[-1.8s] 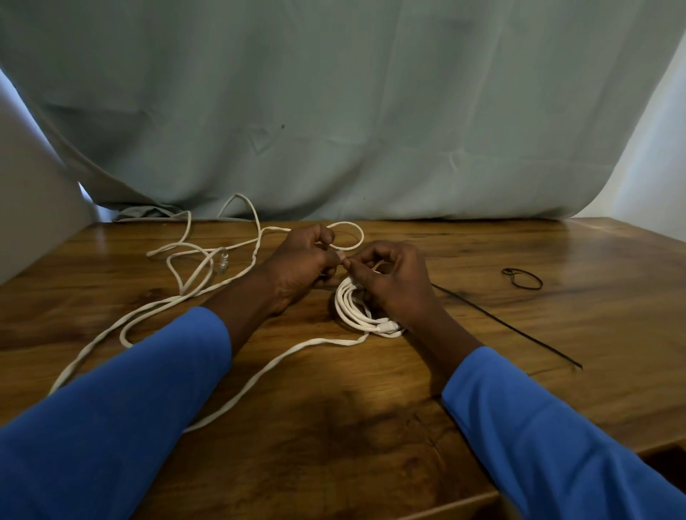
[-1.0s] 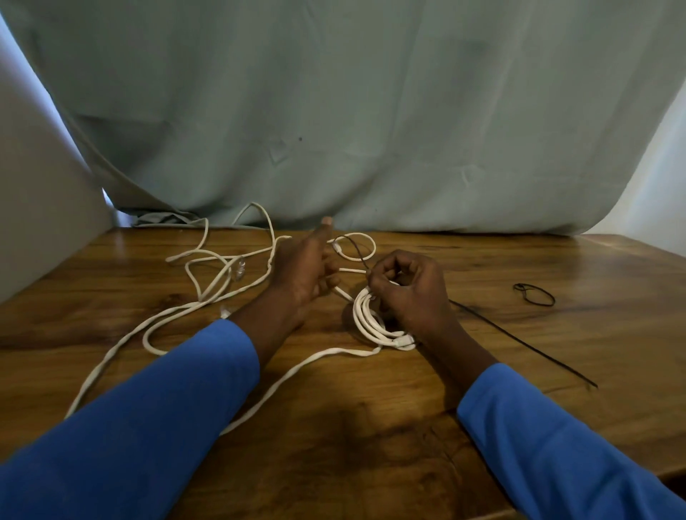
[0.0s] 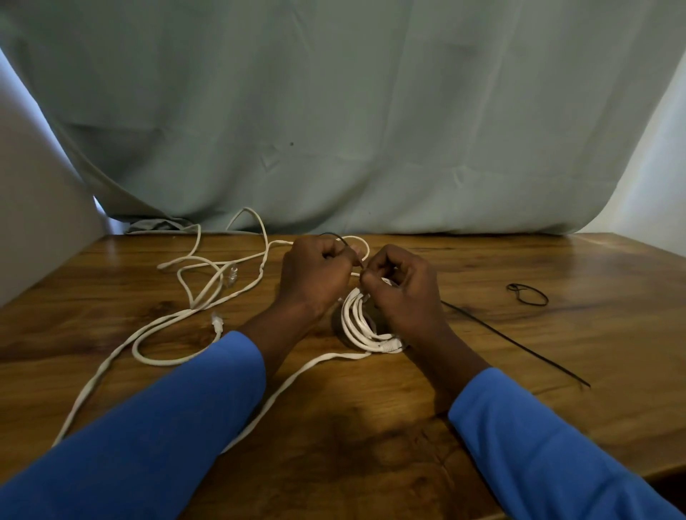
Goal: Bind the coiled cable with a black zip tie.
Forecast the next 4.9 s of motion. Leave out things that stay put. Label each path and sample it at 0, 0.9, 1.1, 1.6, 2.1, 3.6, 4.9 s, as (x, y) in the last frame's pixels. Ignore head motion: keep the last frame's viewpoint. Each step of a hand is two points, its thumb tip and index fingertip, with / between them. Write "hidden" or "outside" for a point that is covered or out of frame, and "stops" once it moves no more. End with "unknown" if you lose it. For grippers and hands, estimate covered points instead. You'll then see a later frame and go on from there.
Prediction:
coiled white cable: (362, 321) (356, 323) (353, 320) (339, 291) (341, 306) (340, 300) (363, 283)
black zip tie: (347, 248) (322, 229) (316, 224) (312, 226) (331, 229) (344, 215) (364, 255)
left hand: (356, 248)/(357, 266) (324, 226)/(332, 248) (323, 222)/(327, 247) (301, 207)/(313, 227) (329, 213)/(335, 233) (342, 224)/(348, 224) (370, 269)/(366, 251)
right hand: (364, 274)/(367, 276) (350, 267)/(355, 276) (353, 269)/(357, 280) (351, 258)/(337, 266) (338, 253)/(339, 265) (345, 266)/(346, 262) (372, 251)/(376, 248)

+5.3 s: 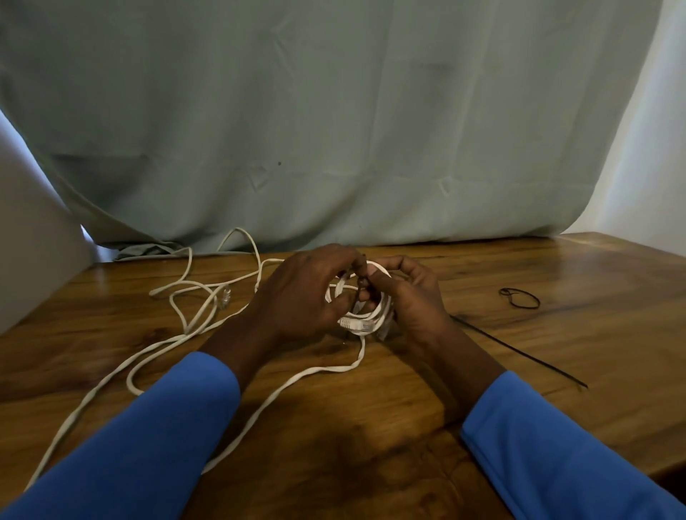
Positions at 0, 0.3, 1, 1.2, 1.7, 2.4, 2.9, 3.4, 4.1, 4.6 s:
coiled white cable: (361, 302) (366, 311) (354, 308) (355, 304) (374, 285) (354, 292) (343, 294) (361, 315) (351, 309) (371, 249)
black zip tie: (361, 268) (355, 259) (340, 236) (348, 249) (381, 245) (357, 259) (346, 264) (361, 271) (348, 272) (371, 267)
left hand: (354, 295)/(366, 269) (358, 282)/(363, 273) (348, 246)/(342, 236) (349, 245)/(337, 220) (364, 276)/(374, 261) (354, 269)/(355, 270) (338, 266)/(341, 266) (361, 288)/(362, 276) (345, 263)/(349, 269) (367, 270)/(367, 265)
right hand: (364, 271)/(365, 267) (361, 276)/(365, 274) (352, 274)/(356, 270) (360, 272)/(359, 265) (381, 257)/(379, 250) (366, 279)/(372, 253) (361, 280)/(365, 278) (369, 268)/(368, 266) (362, 281)/(358, 266) (382, 269)/(392, 257)

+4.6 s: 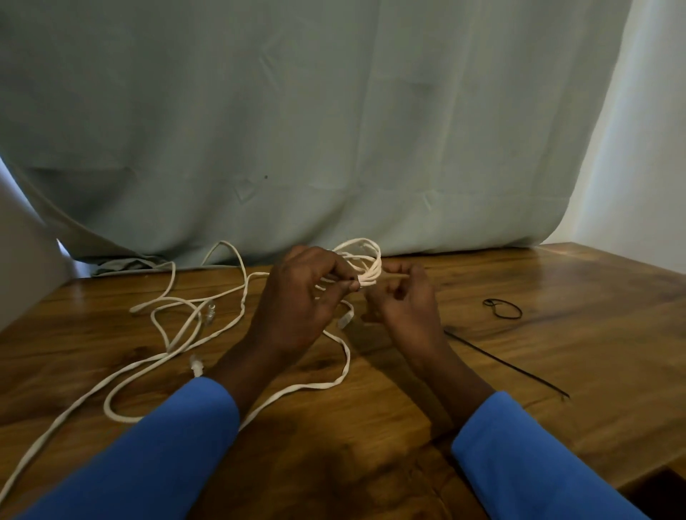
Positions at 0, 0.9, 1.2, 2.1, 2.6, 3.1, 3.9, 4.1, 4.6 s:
coiled white cable: (357, 263) (367, 263) (371, 266) (368, 272) (369, 278) (355, 276) (357, 284) (355, 283) (331, 288)
black zip tie: (357, 281) (365, 289) (365, 288) (355, 297) (355, 300) (340, 304) (354, 312) (360, 305) (348, 296)
left hand: (353, 285)/(353, 280) (354, 293)/(364, 283) (334, 310)/(363, 291) (348, 294)/(350, 288) (344, 299)/(354, 293) (328, 309)/(335, 289) (352, 309)/(349, 300) (353, 303)/(349, 298) (340, 290)/(335, 304)
right hand: (368, 283)/(378, 271) (367, 283)/(365, 279) (370, 283)/(371, 282) (363, 288)/(366, 286) (361, 288)/(366, 288) (343, 292)/(356, 287) (358, 291)/(350, 300) (362, 285)/(354, 295) (341, 317)/(347, 281)

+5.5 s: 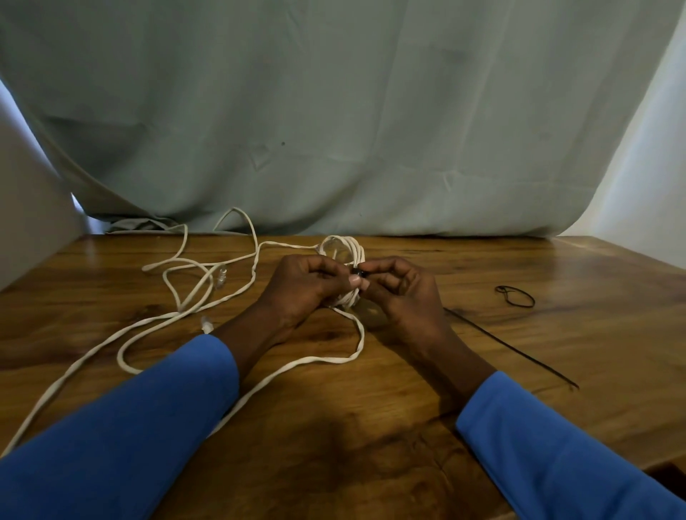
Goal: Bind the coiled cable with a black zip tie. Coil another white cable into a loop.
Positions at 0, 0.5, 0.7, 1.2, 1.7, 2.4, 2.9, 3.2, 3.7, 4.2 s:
coiled white cable: (344, 266) (348, 271) (348, 271) (356, 271) (349, 268) (354, 268) (351, 271) (392, 264) (441, 265) (448, 266)
black zip tie: (356, 271) (363, 276) (364, 279) (368, 274) (362, 276) (363, 281) (358, 277) (413, 252) (439, 267) (467, 282)
long white cable: (255, 389) (255, 389) (255, 389) (255, 389) (255, 389) (255, 389) (255, 389) (255, 389) (305, 373) (284, 376)
left hand: (357, 284)/(350, 274) (355, 280)/(360, 271) (353, 284)/(358, 276) (359, 275)/(360, 262) (357, 272)/(357, 272) (358, 272)/(358, 276) (347, 257)/(346, 261) (379, 289)/(373, 257) (386, 316)/(383, 312) (343, 298)/(360, 287)
right hand: (357, 285)/(361, 270) (365, 288)/(369, 276) (365, 288)/(370, 277) (371, 283)/(372, 273) (368, 281)/(365, 270) (358, 287)/(361, 265) (358, 286)/(366, 273) (408, 261)/(420, 255) (465, 276)/(468, 278) (369, 284)/(363, 284)

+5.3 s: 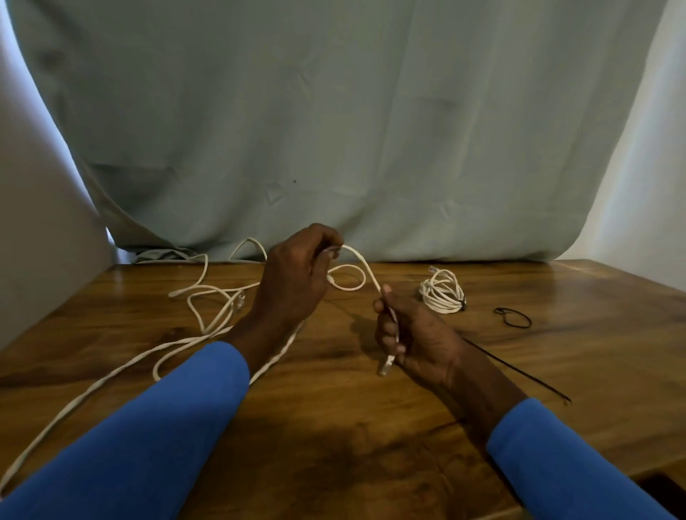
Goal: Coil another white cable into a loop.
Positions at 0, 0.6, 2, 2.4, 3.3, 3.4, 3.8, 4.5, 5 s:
long white cable: (289, 341) (332, 230) (356, 268) (404, 285) (334, 287) (329, 287) (327, 303) (316, 314) (413, 225)
left hand: (329, 250)/(338, 241) (335, 255)/(317, 267) (331, 280)/(335, 273) (351, 339)/(357, 311) (301, 272)/(314, 274) (291, 272)/(302, 274) (334, 303)/(341, 293) (310, 279)/(312, 300) (320, 293)/(331, 275)
right hand: (383, 288)/(374, 309) (395, 208)/(372, 216) (384, 251)/(402, 276) (474, 263)/(478, 278) (349, 279)/(333, 308) (342, 283)/(336, 313) (345, 287)/(364, 307) (340, 280)/(362, 307) (467, 217)/(478, 229)

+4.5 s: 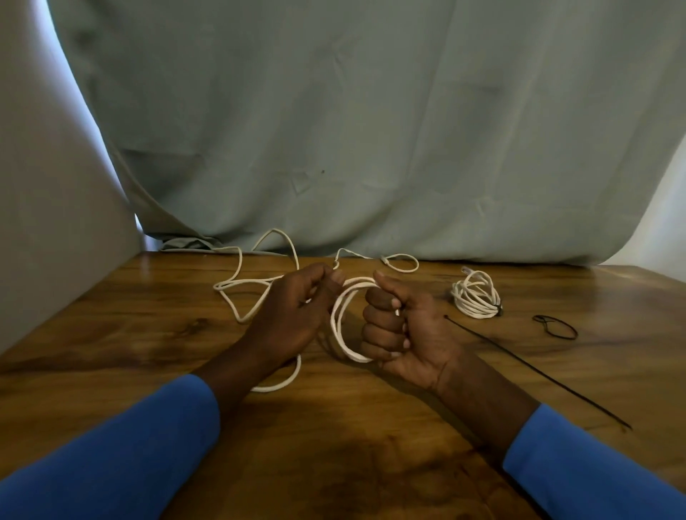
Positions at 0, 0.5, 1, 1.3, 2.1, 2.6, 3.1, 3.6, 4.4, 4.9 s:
long white cable: (348, 311) (460, 224) (365, 253) (332, 272) (345, 284) (330, 287) (373, 266) (376, 264) (331, 307) (324, 322)
left hand: (342, 273)/(342, 296) (352, 288)/(363, 270) (343, 278)/(350, 272) (328, 263)/(329, 248) (342, 272)/(342, 304) (314, 248)/(332, 306) (348, 293)/(366, 300) (371, 312)/(379, 315) (338, 256)/(333, 265) (333, 254)/(330, 284)
right hand: (373, 276)/(397, 306) (519, 212)/(533, 226) (354, 259)/(354, 284) (347, 259)/(353, 299) (370, 241)/(388, 278) (354, 249)/(376, 282) (406, 235)/(421, 262) (417, 232)/(425, 260) (349, 246)/(362, 294) (345, 241)/(348, 284)

